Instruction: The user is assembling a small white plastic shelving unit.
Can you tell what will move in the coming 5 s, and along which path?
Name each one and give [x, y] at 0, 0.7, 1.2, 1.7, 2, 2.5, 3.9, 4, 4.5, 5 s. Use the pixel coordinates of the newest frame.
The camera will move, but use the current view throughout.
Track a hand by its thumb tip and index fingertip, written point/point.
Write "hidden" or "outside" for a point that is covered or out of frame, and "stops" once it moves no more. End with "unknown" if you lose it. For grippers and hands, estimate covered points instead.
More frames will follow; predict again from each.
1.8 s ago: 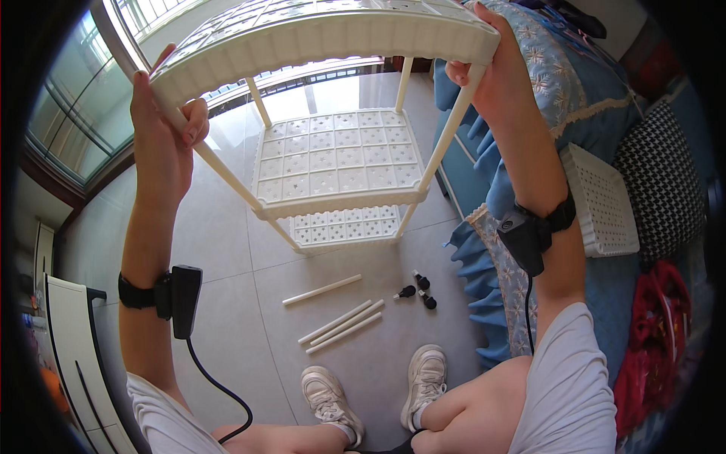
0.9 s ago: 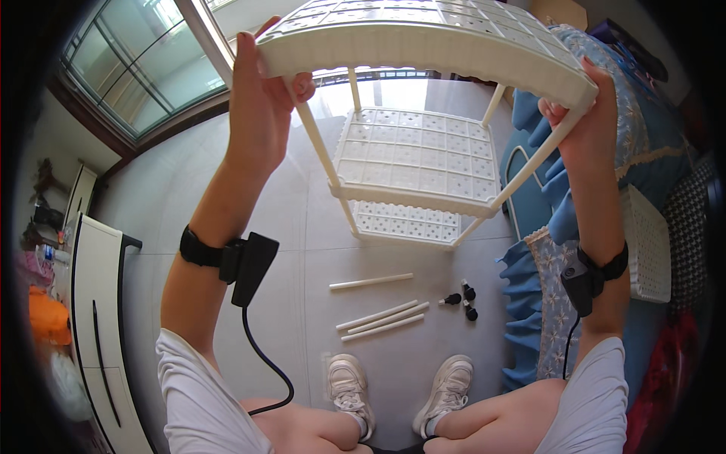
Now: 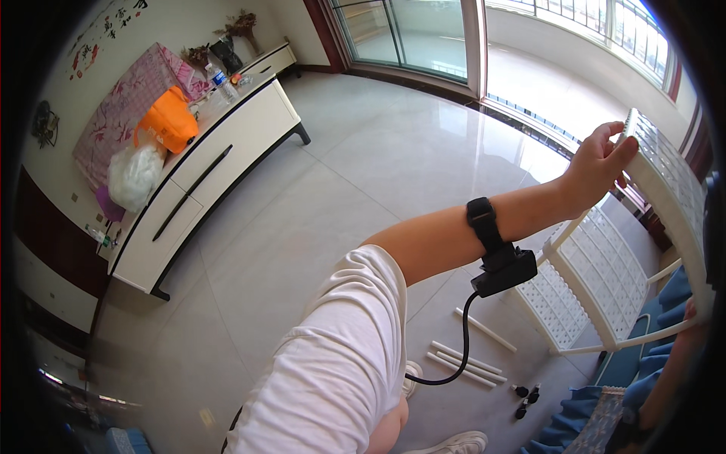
white three-tier plastic shelving unit: [601, 261] [614, 272] [615, 266] [606, 256] [591, 258] [590, 259] [588, 259] [592, 265] [601, 271] [608, 274]
left hand: [632, 134]/[623, 127] [616, 134]/[622, 121] [632, 170]/[619, 132] [633, 237]/[626, 158] [633, 255]/[629, 178] [633, 271]/[633, 189] unknown

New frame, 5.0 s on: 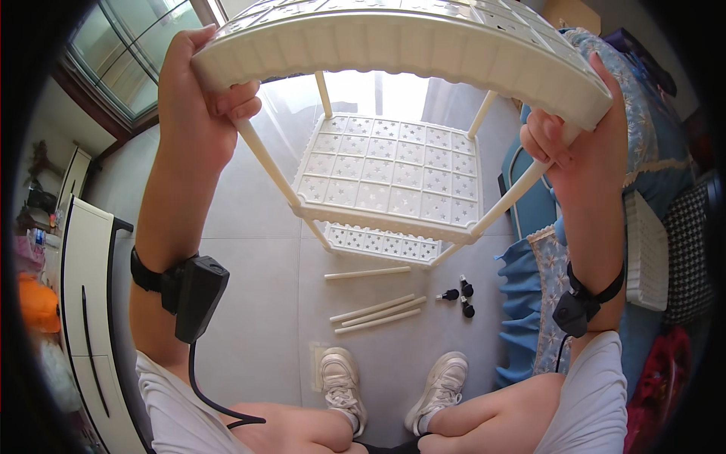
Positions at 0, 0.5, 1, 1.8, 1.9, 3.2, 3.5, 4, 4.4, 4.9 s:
white three-tier plastic shelving unit: [390, 168] [395, 139] [424, 127] [404, 143] [401, 143] [335, 88] [353, 71] [335, 104] [323, 109] [336, 132]
left hand: [211, 20]/[242, 44] [211, 16]/[223, 39] [427, 39]/outside [377, 47]/outside [376, 50]/outside unknown
right hand: [594, 51]/[527, 48] [576, 43]/[533, 60] outside [366, 88]/[349, 90] [359, 88]/[341, 91] [428, 62]/[420, 57] [464, 48]/[455, 44] [500, 53]/[484, 59] [365, 75]/[368, 97] [330, 43]/[337, 74]

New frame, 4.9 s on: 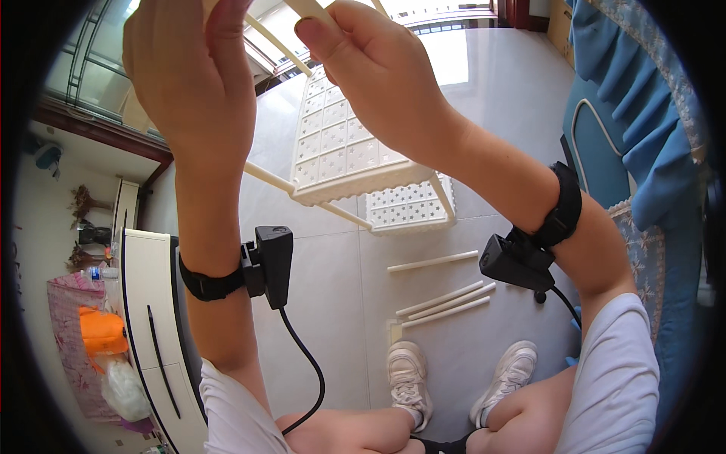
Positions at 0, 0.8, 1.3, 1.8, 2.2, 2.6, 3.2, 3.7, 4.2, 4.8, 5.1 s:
white three-tier plastic shelving unit: [346, 134] [333, 129] [367, 100] [374, 114] [386, 119] [379, 119] [328, 111] [319, 75] outside [392, 41] [408, 45]
left hand: outside [198, 12]/outside [249, 36]/[195, 5] [190, 65]/[146, 25] [135, 132]/[143, 113] [127, 144]/[136, 122] [128, 126]/[172, 96] [127, 121]/[150, 86] [281, 148]/[241, 126] [334, 205]/[335, 200] [332, 173]/[300, 125]
right hand: [304, 26]/[333, 58] [285, 52]/[317, 74] [270, 85]/[302, 101] outside outside outside outside outside [492, 62]/[497, 14] [492, 13]/[481, 35] [510, 34]/[495, 54]

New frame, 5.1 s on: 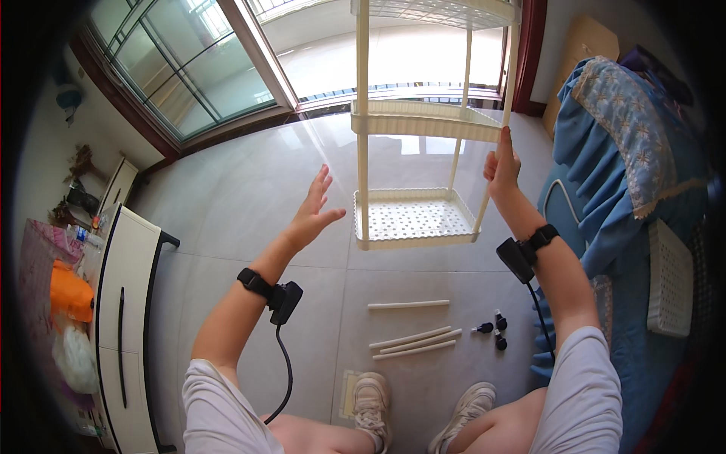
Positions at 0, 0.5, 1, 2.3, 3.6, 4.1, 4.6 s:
white three-tier plastic shelving unit: [425, 120] [423, 167] [424, 176] [425, 181] [431, 172] [438, 168] [439, 172]
left hand: [346, 209]/[327, 165] [360, 145]/[360, 139] [386, 198]/[381, 217] [378, 184]/[381, 196] [319, 156]/[299, 128] [286, 88]/[296, 116] [282, 93]/[296, 114]
right hand: [505, 125]/[490, 138] [496, 172]/[481, 187] [495, 149]/[490, 170] [484, 159]/[484, 176] [498, 134]/[509, 101] [520, 63]/[509, 106] [537, 70]/[531, 115]

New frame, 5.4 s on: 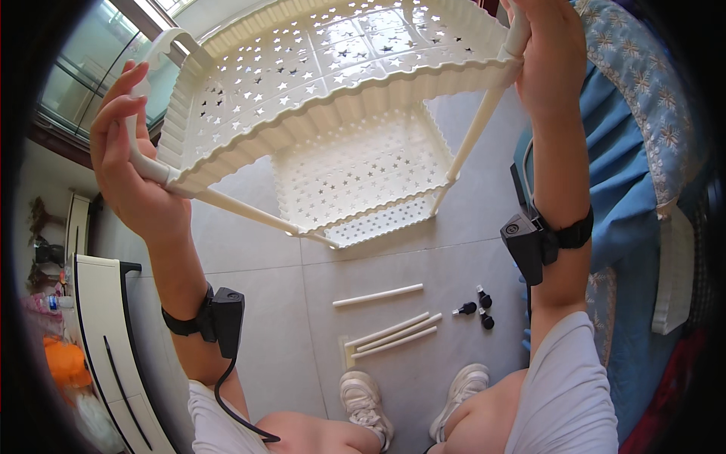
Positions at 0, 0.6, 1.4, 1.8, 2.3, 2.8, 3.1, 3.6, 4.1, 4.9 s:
white three-tier plastic shelving unit: [357, 153] [335, 158] [382, 181] [336, 204] [347, 140] [333, 126] [347, 144] [355, 117] [376, 131] [381, 146]
left hand: [114, 130]/[141, 92] [118, 143]/[148, 103] [259, 150]/[261, 82] [124, 80]/[124, 35] [169, 40]/[205, 17] [133, 73]/[151, 41] [169, 66]/[200, 39] [168, 64]/[196, 51] unknown
right hand: outside outside [540, 25]/outside [513, 58]/[470, 18] [559, 24]/outside [625, 69]/[595, 8] [572, 64]/[537, 10] [568, 5]/[539, 22] [605, 30]/[569, 35] [444, 221]/[449, 204]

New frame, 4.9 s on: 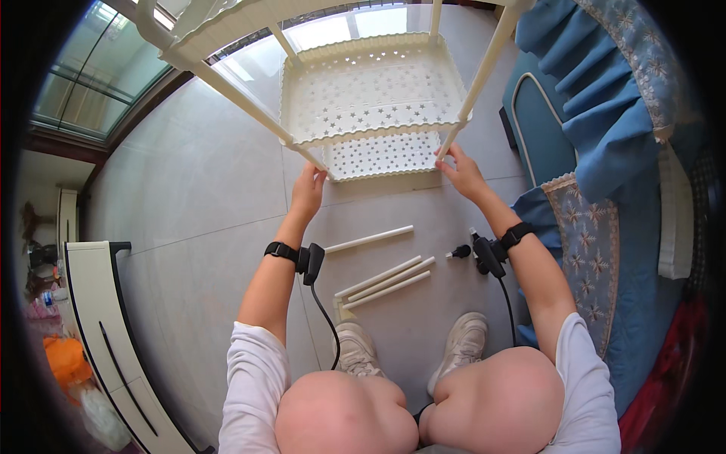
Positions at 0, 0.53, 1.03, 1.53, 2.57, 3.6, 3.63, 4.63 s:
white three-tier plastic shelving unit: [369, 91] [379, 90] [372, 97] [382, 106] [388, 95] [313, 149] [310, 150] [294, 158]
white plastic rod: [369, 239] [369, 239] [369, 239] [372, 245] [428, 229] [452, 247] [451, 249] [449, 237]
left hand: [325, 169]/[322, 161] [319, 163]/[329, 174] [311, 152]/[323, 159] [334, 156]/[348, 166] [362, 142]/[378, 157] [384, 245]/[369, 225] [385, 247]/[368, 228] [374, 237]/[345, 227]
right hand: [435, 163]/[440, 146] [461, 121]/[456, 133] [420, 213]/[414, 207] [387, 250]/[381, 242] [449, 250]/[446, 251] [470, 258]/[472, 248] [471, 258]/[472, 248] [413, 270]/[410, 257]

